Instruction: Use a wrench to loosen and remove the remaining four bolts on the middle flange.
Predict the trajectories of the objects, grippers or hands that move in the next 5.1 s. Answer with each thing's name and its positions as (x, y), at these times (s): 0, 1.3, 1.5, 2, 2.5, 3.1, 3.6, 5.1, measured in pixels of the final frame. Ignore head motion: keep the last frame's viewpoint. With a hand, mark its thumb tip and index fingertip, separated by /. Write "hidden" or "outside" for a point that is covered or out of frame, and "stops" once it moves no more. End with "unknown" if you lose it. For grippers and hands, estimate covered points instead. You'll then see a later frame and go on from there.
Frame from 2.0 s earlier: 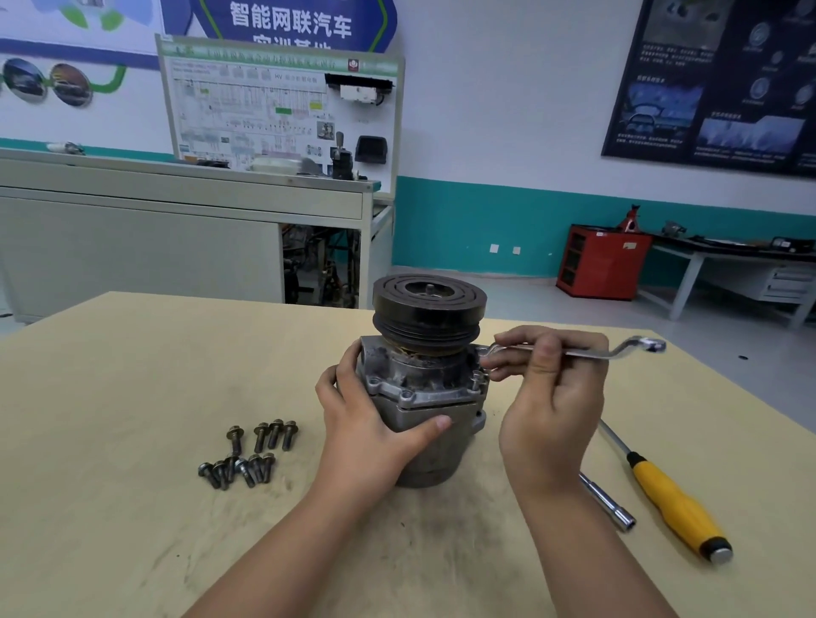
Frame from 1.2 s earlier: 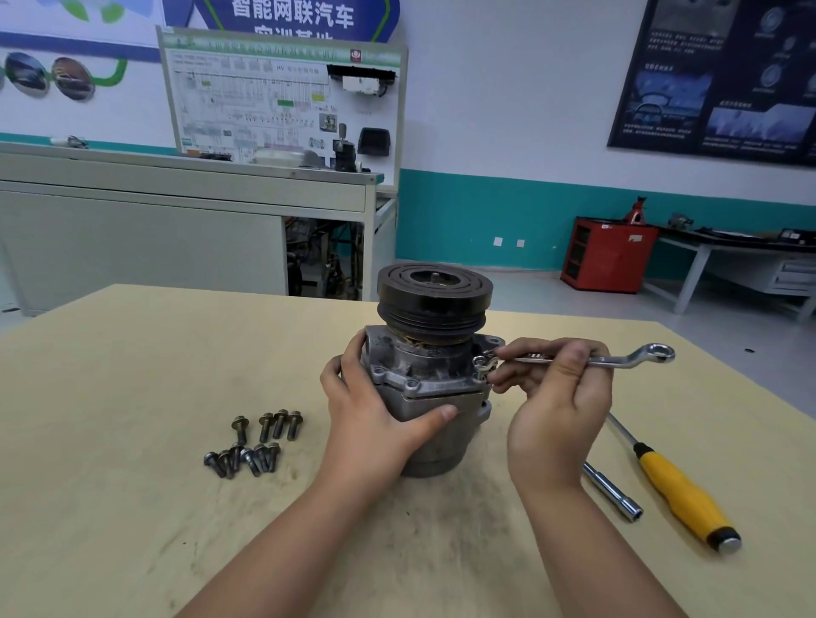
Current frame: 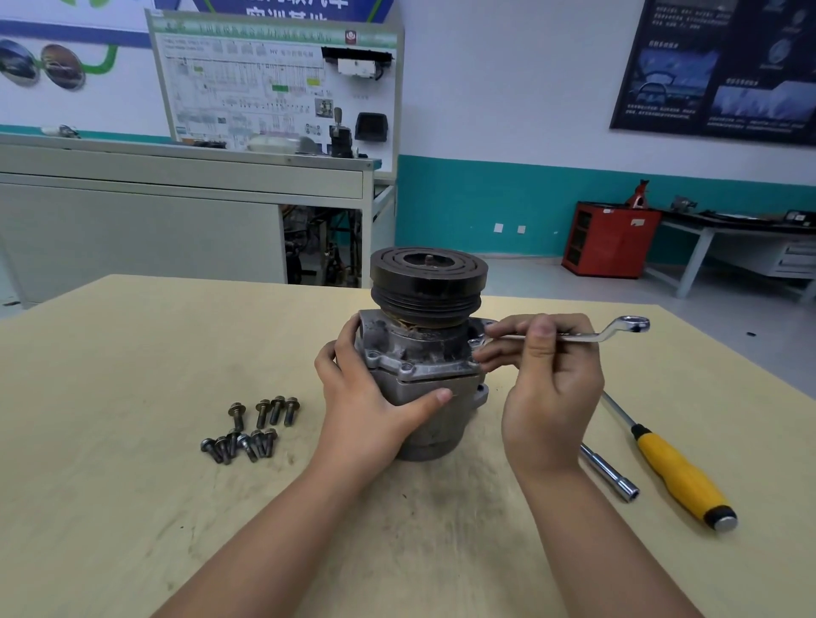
silver offset ring wrench: (558, 336) (555, 329) (551, 331) (551, 333) (516, 364) (574, 337) (552, 363) (565, 353)
right hand: (543, 309)/(524, 323) (568, 305)/(524, 307) (558, 313)/(535, 311) (523, 312)/(502, 320) (503, 332)/(467, 348) (563, 306)/(547, 320) (543, 321)/(513, 333) (554, 301)/(523, 333)

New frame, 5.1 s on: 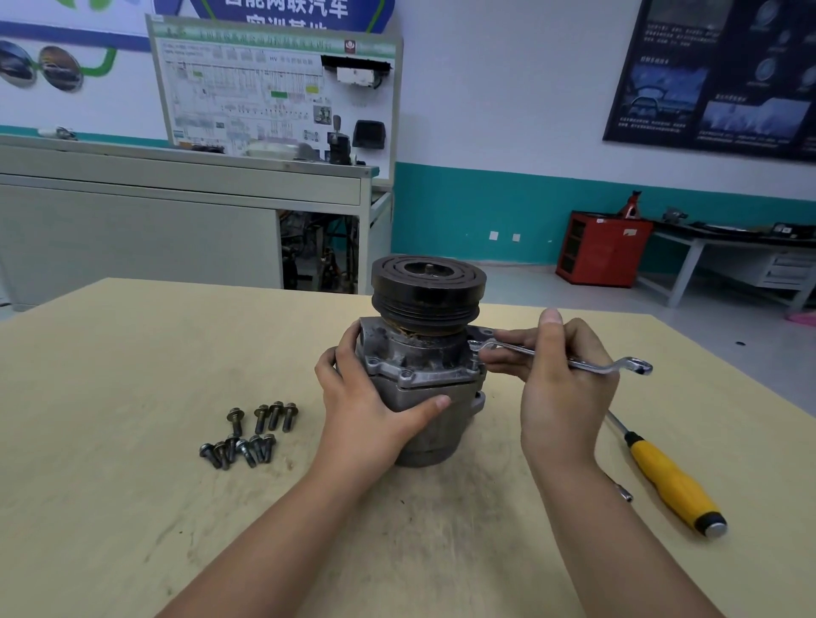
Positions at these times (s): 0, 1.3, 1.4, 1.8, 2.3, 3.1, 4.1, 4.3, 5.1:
silver offset ring wrench: (561, 361) (541, 383) (548, 377) (556, 344) (533, 331) (557, 374) (565, 369) (554, 348) (568, 322)
right hand: (551, 310)/(520, 341) (536, 328)/(504, 357) (539, 324)/(505, 355) (546, 312)/(537, 330) (535, 301)/(527, 319) (538, 310)/(511, 356) (550, 325)/(527, 347) (537, 317)/(537, 338) (560, 270)/(542, 307)

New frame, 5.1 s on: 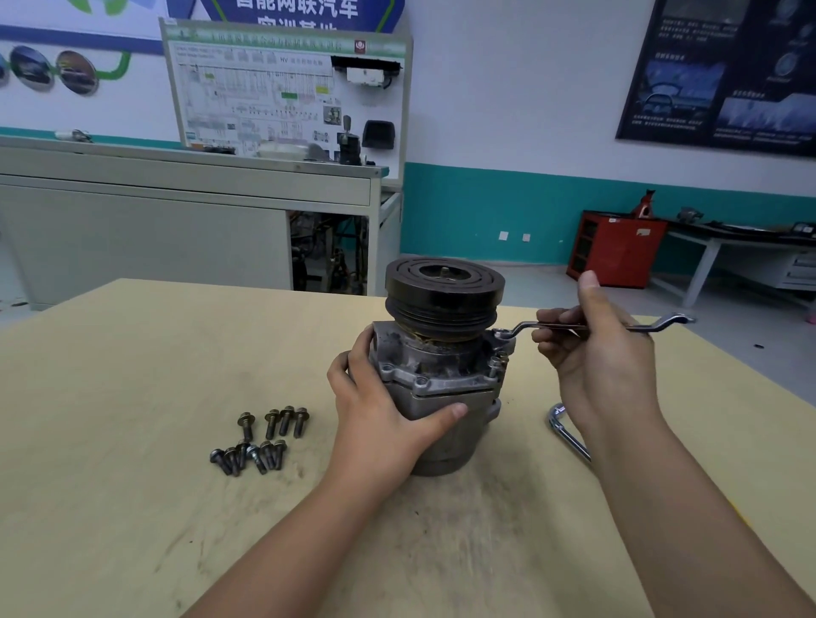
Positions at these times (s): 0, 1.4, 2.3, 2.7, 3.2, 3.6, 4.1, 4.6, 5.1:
silver offset ring wrench: (592, 327) (544, 333) (567, 365) (562, 373) (565, 377) (567, 377) (564, 380) (562, 383) (555, 375)
short steel flange bolt: (493, 366) (491, 367) (494, 367) (495, 371) (492, 367) (438, 360) (356, 349) (301, 460) (299, 456)
left hand: (462, 412)/(375, 319) (463, 409)/(372, 319) (472, 402)/(371, 309) (492, 375)/(479, 358) (488, 371)/(482, 371) (491, 361)/(485, 357) (345, 330)/(341, 335) (305, 417)/(298, 433) (300, 422)/(288, 402)
right hand: (583, 273)/(564, 312) (553, 286)/(531, 315) (572, 342)/(557, 342) (565, 350)/(552, 350) (570, 356)/(557, 355) (574, 355)/(557, 357) (568, 359)/(554, 361) (574, 360)/(553, 363) (558, 351)/(531, 350)

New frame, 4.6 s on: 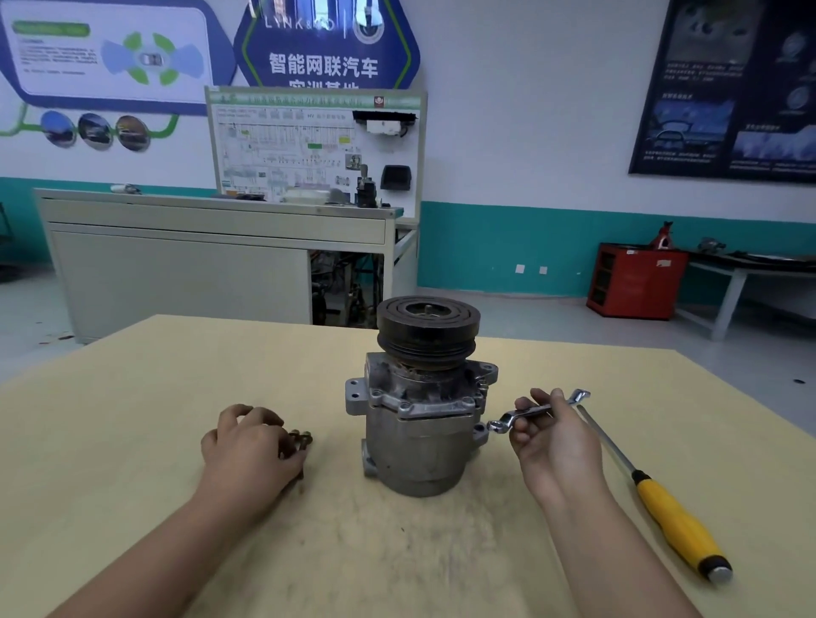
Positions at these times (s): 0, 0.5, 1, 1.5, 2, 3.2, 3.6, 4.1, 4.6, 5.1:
silver offset ring wrench: (539, 410) (532, 403) (567, 386) (528, 401) (511, 421) (517, 410) (505, 425) (549, 405) (563, 400) (522, 424)
left hand: (307, 440)/(300, 455) (302, 444)/(293, 426) (427, 409)/(361, 351) (434, 432)/(371, 353) (417, 425)/(378, 349) (406, 421)/(370, 361) stops
right hand: (551, 389)/(529, 392) (535, 381)/(508, 379) (566, 359)/(548, 372) (509, 370)/(501, 375) (510, 380)/(483, 388) (504, 367)/(483, 377) (491, 374)/(484, 408) (561, 369)/(521, 392) (580, 361)/(536, 382) (521, 376)/(486, 398)

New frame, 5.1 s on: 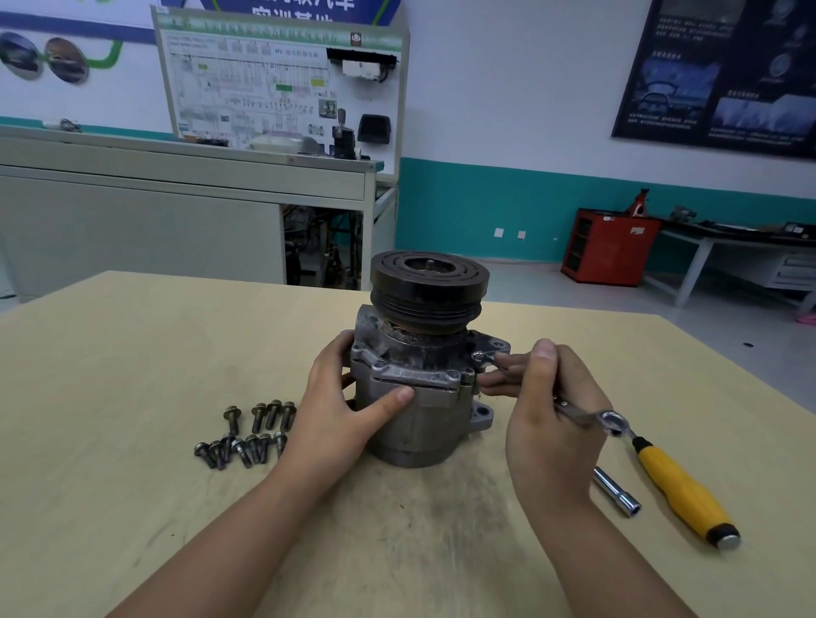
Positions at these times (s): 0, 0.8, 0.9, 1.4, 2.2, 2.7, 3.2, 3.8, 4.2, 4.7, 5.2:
silver offset ring wrench: (546, 396) (587, 368) (573, 374) (551, 384) (565, 358) (582, 357) (567, 353) (542, 370) (563, 358) stops
left hand: (407, 393)/(359, 322) (406, 393)/(359, 323) (407, 393)/(360, 323) (415, 390)/(359, 318) (416, 400)/(359, 304) (417, 403)/(357, 309) (423, 404)/(355, 313) (430, 401)/(354, 309) (423, 402)/(353, 309) (426, 403)/(353, 311) (434, 397)/(353, 312)
right hand: (548, 342)/(502, 366) (599, 316)/(545, 346) (583, 315)/(526, 349) (546, 330)/(505, 355) (546, 317)/(519, 340) (524, 331)/(517, 333) (506, 332)/(508, 347) (492, 339)/(490, 354) (508, 334)/(499, 347) (510, 339)/(510, 344) (504, 324)/(509, 348)

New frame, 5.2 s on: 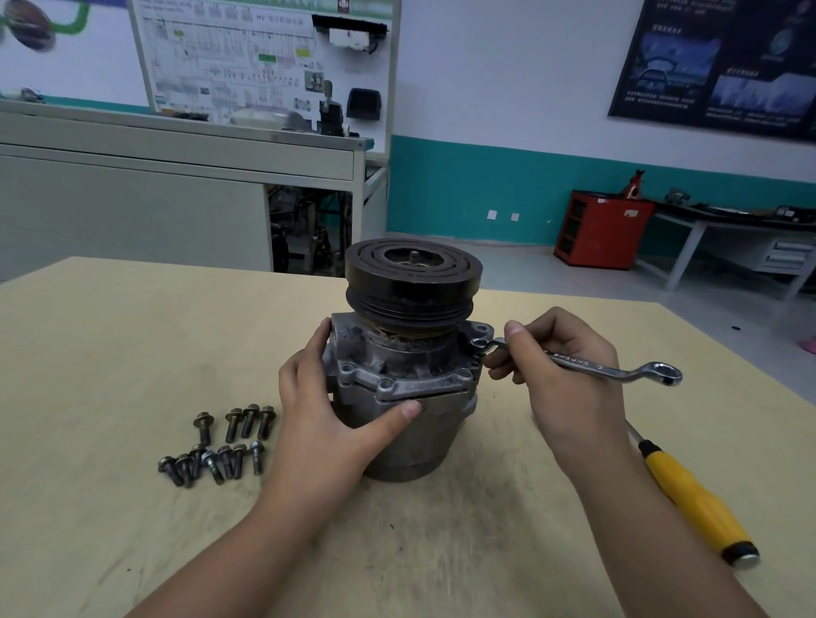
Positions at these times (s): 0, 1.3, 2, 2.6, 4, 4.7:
silver offset ring wrench: (571, 363) (572, 364) (517, 397) (567, 343) (572, 361) (547, 324)
right hand: (507, 323)/(512, 351) (503, 327)/(507, 342) (472, 346)/(485, 366) (511, 333)/(497, 337) (514, 335)/(499, 337) (530, 308)/(497, 315)

